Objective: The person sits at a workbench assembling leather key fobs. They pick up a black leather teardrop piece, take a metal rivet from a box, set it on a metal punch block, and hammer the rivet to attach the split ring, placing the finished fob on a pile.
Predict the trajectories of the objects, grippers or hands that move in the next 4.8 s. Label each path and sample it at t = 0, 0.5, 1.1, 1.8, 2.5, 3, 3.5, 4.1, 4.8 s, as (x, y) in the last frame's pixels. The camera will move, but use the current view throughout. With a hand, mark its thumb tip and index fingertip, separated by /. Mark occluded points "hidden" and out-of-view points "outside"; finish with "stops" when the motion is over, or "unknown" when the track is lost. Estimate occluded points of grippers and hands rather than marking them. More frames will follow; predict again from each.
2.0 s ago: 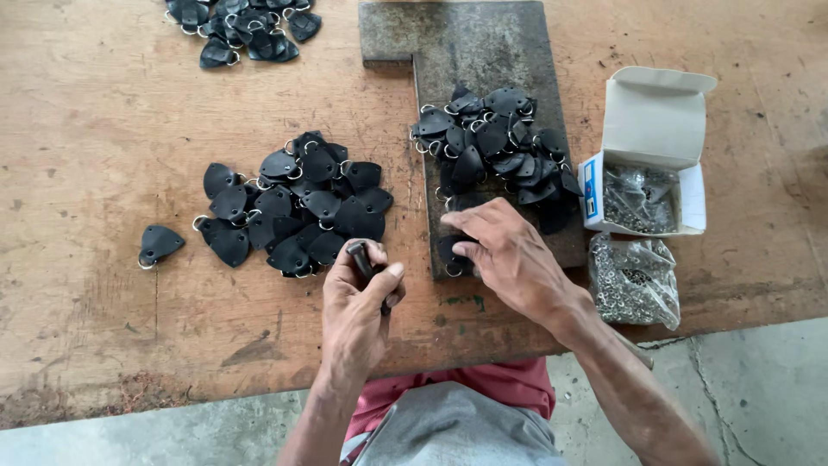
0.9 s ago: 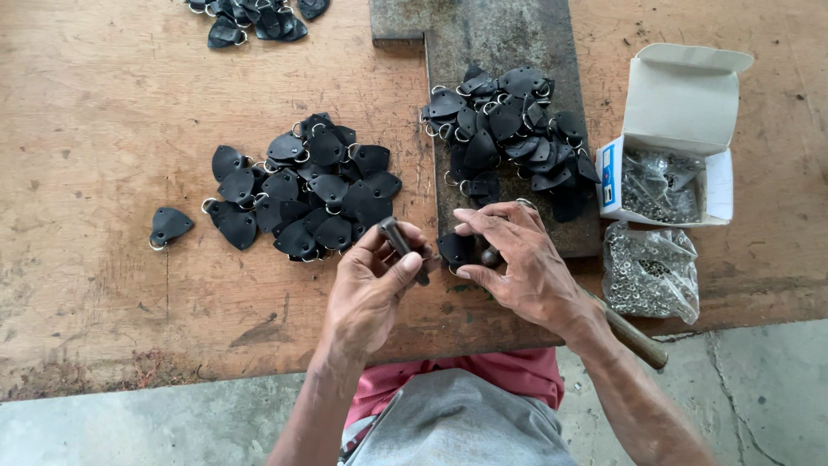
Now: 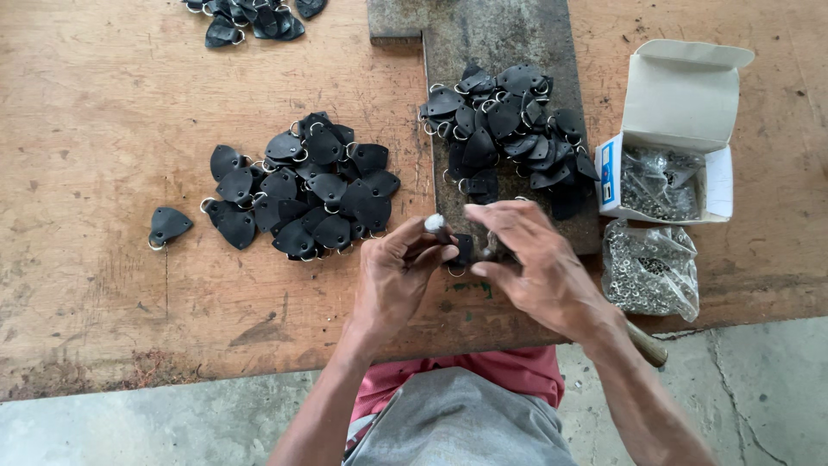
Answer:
steel rivet punch: (441, 233) (456, 241) (467, 246) (425, 227) (404, 216) (402, 194) (406, 207) (457, 196) (475, 237)
ball-peen hammer: (618, 326) (557, 278) (609, 295) (581, 309) (567, 291) (568, 282) (618, 299) stops
black leather key fob: (481, 188) (481, 188) (481, 188) (481, 188) (481, 188) (481, 188) (481, 188) (484, 197) (525, 234)
left hand: (452, 249)/(449, 234) (459, 254)/(459, 231) (461, 259)/(462, 238) (441, 243)/(440, 235) (403, 228)/(392, 202) (384, 192)/(388, 192) (396, 216)/(398, 206) (483, 208)/(464, 188) (504, 255)/(500, 231)
right hand: (472, 272)/(469, 206) (524, 290)/(552, 242) (594, 285)/(584, 277) (565, 299)/(561, 261) (524, 291)/(520, 247) (512, 288)/(521, 248) (626, 273)/(629, 245) (649, 271)/(650, 265) (533, 265)/(534, 259)

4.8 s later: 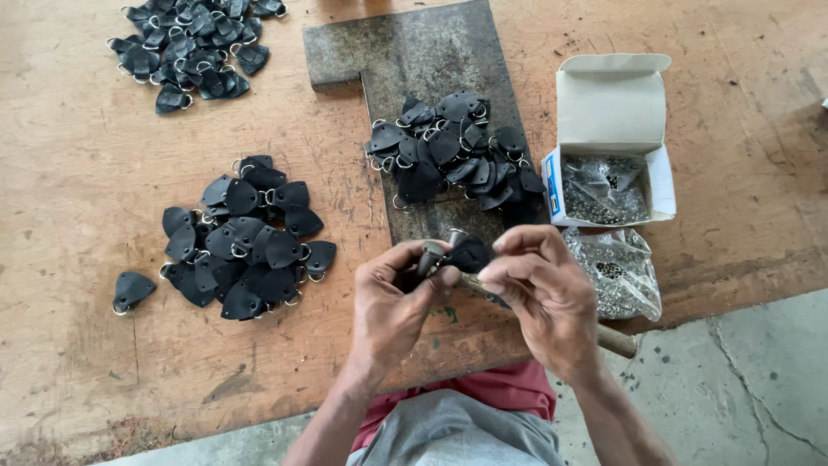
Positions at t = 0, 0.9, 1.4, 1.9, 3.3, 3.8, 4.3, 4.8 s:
steel rivet punch: (427, 261) (449, 298) (474, 273) (442, 272) (411, 287) (410, 299) (374, 285) (386, 292)
ball-peen hammer: (598, 335) (598, 335) (598, 335) (598, 335) (598, 335) (598, 335) (506, 292) (501, 334)
black leather key fob: (468, 255) (492, 327) (518, 290) (490, 268) (451, 263) (454, 281) (413, 267) (420, 270)
left hand: (456, 276)/(451, 252) (481, 308)/(492, 313) (509, 296)/(504, 295) (473, 282)/(473, 273) (446, 287)/(440, 280) (445, 304)/(432, 306) (404, 280)/(406, 284) (417, 290)/(416, 289)
right hand: (485, 283)/(483, 278) (500, 332)/(508, 314) (600, 194)/(601, 187) (618, 180)/(622, 183) (458, 282)/(456, 273) (455, 302)/(459, 277) (481, 294)/(486, 257) (434, 266)/(428, 251)

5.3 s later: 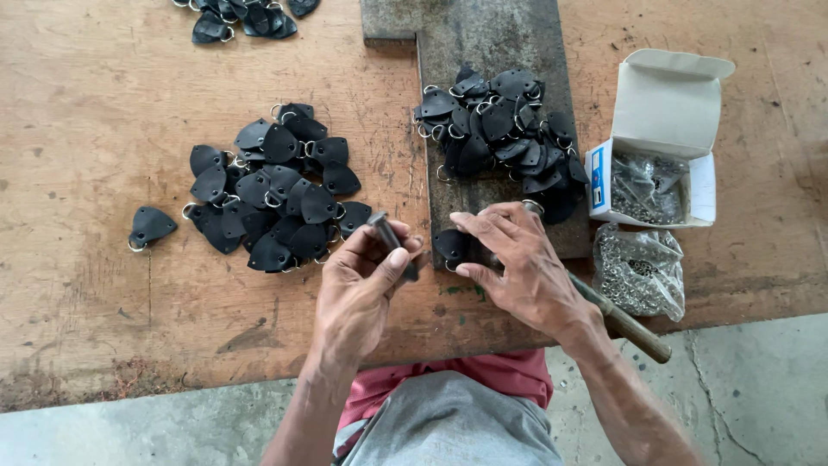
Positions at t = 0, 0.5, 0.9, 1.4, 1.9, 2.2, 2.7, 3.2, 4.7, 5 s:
steel rivet punch: (393, 246) (430, 233) (448, 236) (461, 242) (470, 243) (471, 244) (440, 241) (382, 210) (504, 256) (485, 258)
ball-peen hammer: (585, 294) (585, 294) (585, 294) (566, 289) (822, 316) (628, 331) (566, 288) (535, 276) (548, 298) (548, 298)
black leather key fob: (452, 246) (456, 254) (458, 257) (458, 257) (457, 253) (457, 250) (457, 245) (389, 218) (382, 217) (382, 217)
left hand: (405, 250)/(401, 226) (445, 250)/(447, 227) (456, 249)/(454, 230) (449, 255)/(458, 234) (464, 254)/(466, 233) (463, 256)/(467, 236) (451, 257)/(443, 235) (411, 222)/(381, 213) (541, 253)/(545, 237) (524, 254)/(539, 225)
right hand: (456, 275)/(457, 212) (458, 283)/(455, 212) (509, 280)/(515, 220) (537, 272)/(548, 242) (716, 303)/(678, 276) (560, 334)/(547, 284) (536, 282)/(533, 235) (497, 286)/(502, 245) (619, 277)/(621, 273) (633, 267)/(635, 270)

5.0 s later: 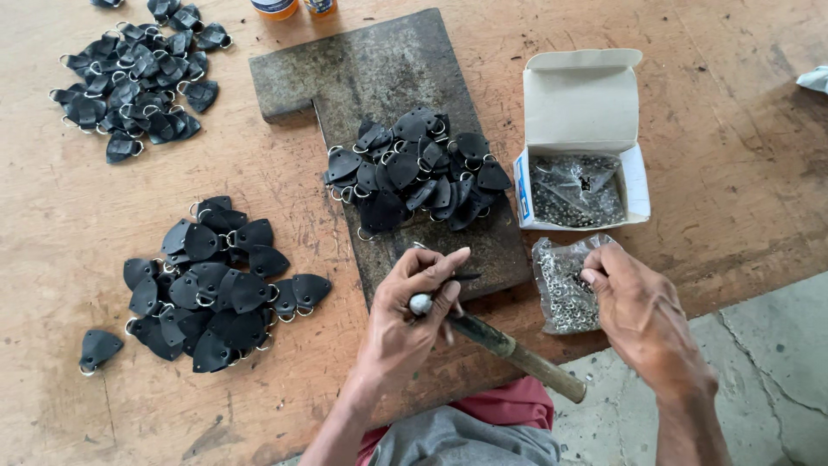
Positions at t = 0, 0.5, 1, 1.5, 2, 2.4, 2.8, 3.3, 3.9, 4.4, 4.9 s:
steel rivet punch: (420, 306) (399, 346) (384, 363) (392, 348) (388, 353) (409, 335) (433, 308) (434, 301) (436, 300) (437, 300) (436, 313)
black leather key fob: (461, 276) (468, 341) (458, 360) (436, 330) (439, 329) (465, 310) (486, 279) (482, 269) (479, 265) (477, 263) (471, 273)
left hand: (459, 293)/(468, 260) (447, 336)/(452, 332) (437, 347)/(441, 338) (425, 334)/(427, 311) (425, 343)/(420, 335) (453, 323)/(451, 318) (477, 295)/(474, 292) (476, 290)/(475, 281) (476, 286)/(475, 280) (477, 287)/(474, 282) (473, 295)/(468, 287)
right hand: (586, 272)/(589, 274) (550, 292)/(538, 288) (461, 345)/(459, 307) (448, 363)/(446, 312) (534, 249)/(533, 235) (577, 202)/(567, 188) (577, 208)/(572, 197) (559, 238)/(557, 236) (489, 286)/(488, 276) (486, 284)/(477, 276) (478, 290)/(481, 280)

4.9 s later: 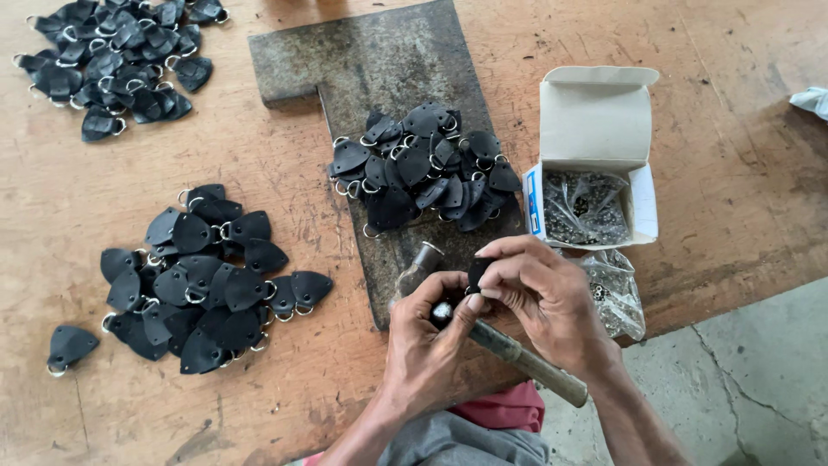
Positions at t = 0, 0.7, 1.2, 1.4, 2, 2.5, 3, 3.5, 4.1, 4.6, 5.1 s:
steel rivet punch: (441, 313) (418, 346) (360, 329) (369, 339) (325, 340) (322, 331) (349, 291) (370, 291) (384, 288) (403, 291) (414, 290)
ball-peen hammer: (493, 342) (493, 342) (519, 303) (525, 302) (535, 309) (535, 309) (535, 309) (535, 309) (535, 309) (536, 290) (731, 329)
black leather key fob: (479, 273) (451, 298) (389, 291) (401, 302) (398, 305) (385, 294) (382, 295) (393, 316) (391, 320) stops
left hand: (481, 296)/(475, 288) (460, 333)/(449, 307) (390, 302)/(394, 300) (403, 313)/(407, 310) (349, 342)/(323, 299) (333, 333)/(331, 309) (365, 305)/(359, 276) (388, 307)/(387, 291) (396, 301)/(391, 280) (401, 305)/(399, 282) (412, 300)/(405, 278)
right hand: (484, 290)/(488, 281) (464, 310)/(469, 292) (501, 314)/(495, 279) (468, 318)/(469, 267) (419, 309)/(396, 283) (408, 319)/(390, 272) (411, 303)/(394, 245) (413, 327)/(394, 263) (410, 324)/(400, 260) (485, 284)/(495, 250) (748, 352)/(712, 330)

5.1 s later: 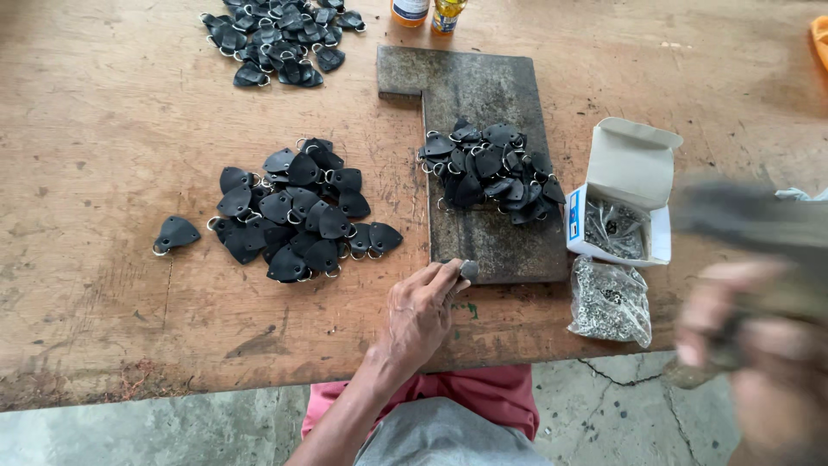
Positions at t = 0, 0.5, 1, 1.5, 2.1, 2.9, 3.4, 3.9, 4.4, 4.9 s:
steel rivet punch: (467, 272) (429, 254) (423, 268) (437, 234) (456, 250) (501, 299) (498, 299) (487, 307) (475, 318) (490, 307)
ball-peen hammer: (737, 317) (565, 297) (539, 305) (541, 312) stops
black leather key fob: (456, 279) (456, 279) (438, 271) (419, 265) (395, 258) stops
black leather key fob: hidden hidden hidden hidden (485, 241) (541, 313) (542, 314) (538, 316) (537, 327) (532, 302)
left hand: (463, 280)/(462, 260) (444, 267)/(442, 259) (435, 289)/(421, 264) (456, 232)/(436, 208) (474, 251)/(474, 236) (541, 310)/(537, 302) (538, 315)/(534, 302) (521, 316)/(534, 304) (510, 324)/(530, 311) (522, 303)/(511, 295)
right hand: (750, 332)/(724, 313) (549, 304)/(539, 284) (501, 297)/(504, 261) (545, 318)/(552, 289) (601, 311)/(610, 292) (582, 324)/(584, 313) (588, 316)/(587, 303) (601, 305)/(595, 293) (535, 334)/(553, 284) (608, 241)/(605, 239)

